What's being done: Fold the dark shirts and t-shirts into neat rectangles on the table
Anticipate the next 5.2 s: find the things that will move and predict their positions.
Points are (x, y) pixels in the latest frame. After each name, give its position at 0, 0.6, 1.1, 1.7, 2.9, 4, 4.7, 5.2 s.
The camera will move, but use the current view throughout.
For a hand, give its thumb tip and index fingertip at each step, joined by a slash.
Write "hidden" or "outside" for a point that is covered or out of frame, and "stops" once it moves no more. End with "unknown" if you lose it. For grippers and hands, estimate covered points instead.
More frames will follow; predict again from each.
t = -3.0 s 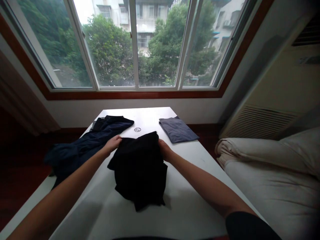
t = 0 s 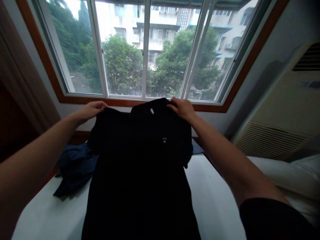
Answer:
black polo shirt: (142, 170) (141, 178) (143, 177) (147, 176) (147, 175) (136, 179) (136, 179) (140, 177)
left hand: (104, 109)/(106, 109) (138, 148)/(136, 142) (140, 147)/(139, 141) (147, 138)/(143, 134) (148, 138)/(150, 137) (114, 130)/(113, 132) (116, 133)/(114, 132) (130, 139)/(130, 139)
right hand: (167, 106)/(170, 104) (147, 146)/(149, 141) (163, 138)/(164, 136) (175, 140)/(176, 140) (166, 137)/(164, 137) (128, 137)/(129, 134) (119, 147)/(125, 137) (132, 154)/(134, 145)

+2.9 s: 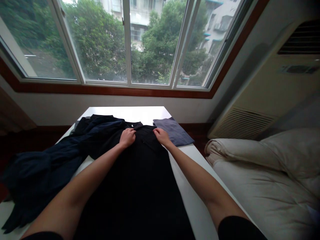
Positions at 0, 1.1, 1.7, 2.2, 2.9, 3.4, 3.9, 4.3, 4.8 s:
black polo shirt: (135, 177) (122, 184) (122, 183) (127, 181) (132, 179) (131, 176) (130, 173) (128, 170) (127, 173)
left hand: (135, 135)/(137, 132) (88, 129)/(88, 132) (91, 133)/(88, 131) (111, 138)/(112, 137) (119, 138)/(118, 132) (119, 132)/(115, 126) (108, 123)/(108, 121) (118, 128)/(120, 128) (178, 223)/(184, 214)
right hand: (155, 131)/(152, 131) (109, 135)/(111, 131) (98, 149)/(107, 134) (116, 156)/(118, 144) (146, 140)/(148, 134) (148, 132)/(149, 129) (149, 129)/(152, 125) (148, 125)/(150, 122) (151, 123)/(148, 123)

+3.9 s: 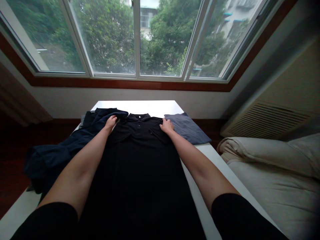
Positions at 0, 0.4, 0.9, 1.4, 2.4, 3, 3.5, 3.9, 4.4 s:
black polo shirt: (140, 170) (139, 168) (139, 172) (140, 171) (126, 181) (128, 174) (126, 169) stops
left hand: (118, 118)/(118, 115) (128, 124)/(130, 124) (199, 235)/(206, 225) (210, 233)/(214, 223) outside outside outside/(175, 235) outside/(174, 236) (163, 238)/(176, 226)
right hand: (161, 125)/(163, 120) (160, 121)/(161, 117) (162, 119)/(159, 118) (163, 117)/(161, 117) (138, 117)/(136, 117) (135, 129)/(139, 123) (135, 124)/(139, 121) (134, 117)/(136, 118) (137, 123)/(141, 119)

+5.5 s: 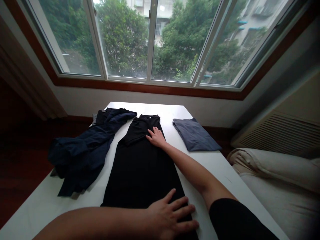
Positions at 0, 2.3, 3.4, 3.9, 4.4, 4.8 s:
black polo shirt: (142, 167) (162, 170) (163, 180) (163, 183) (161, 184) (170, 213)
right hand: (146, 136)/(148, 130) (167, 229)/(165, 226) (202, 200)/(186, 191) (191, 220)/(177, 208) (194, 226)/(182, 221) outside

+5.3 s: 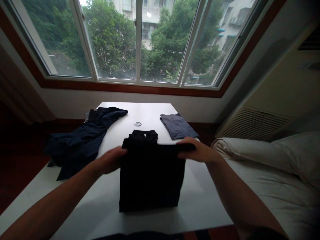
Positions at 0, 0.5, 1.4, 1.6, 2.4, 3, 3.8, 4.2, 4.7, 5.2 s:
black polo shirt: (151, 170) (145, 158) (145, 153) (143, 153) (145, 151) (146, 150) (148, 150) (147, 148) (148, 142) (148, 143)
left hand: (128, 151)/(133, 154) (130, 135)/(130, 130) (142, 143)/(143, 135) (141, 137)/(143, 130) (145, 135)/(147, 132) (152, 187)/(162, 181) (126, 174)/(137, 168) (132, 167)/(137, 164) (136, 156)/(138, 155) (136, 159)/(145, 155)
right hand: (176, 156)/(173, 156) (155, 131)/(155, 127) (143, 145)/(145, 136) (142, 145)/(145, 136) (149, 134)/(148, 129) (152, 134)/(152, 129) (156, 177)/(152, 161) (149, 172)/(149, 151) (159, 161)/(151, 153) (160, 164)/(151, 154)

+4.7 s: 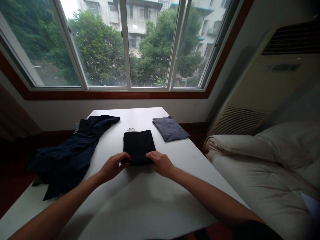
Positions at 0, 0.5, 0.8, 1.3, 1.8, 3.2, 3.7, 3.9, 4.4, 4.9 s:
black polo shirt: (139, 147) (138, 148) (138, 148) (162, 162) (172, 98) (171, 128) (170, 130) stops
navy blue shirt: (69, 155) (69, 155) (69, 155) (69, 155) (69, 155) (69, 155) (65, 156) (63, 159) (122, 176) (122, 190)
left hand: (128, 163)/(130, 161) (129, 166)/(137, 161) (131, 163)/(138, 162) (149, 129)/(148, 135) (168, 85)/(168, 88) (119, 141)/(119, 137) (71, 147)/(67, 147) (81, 143)/(81, 144) (152, 199)/(159, 191) (112, 150)/(109, 143)
right hand: (152, 165)/(144, 158) (153, 168)/(144, 159) (159, 166)/(149, 157) (183, 135)/(180, 134) unknown

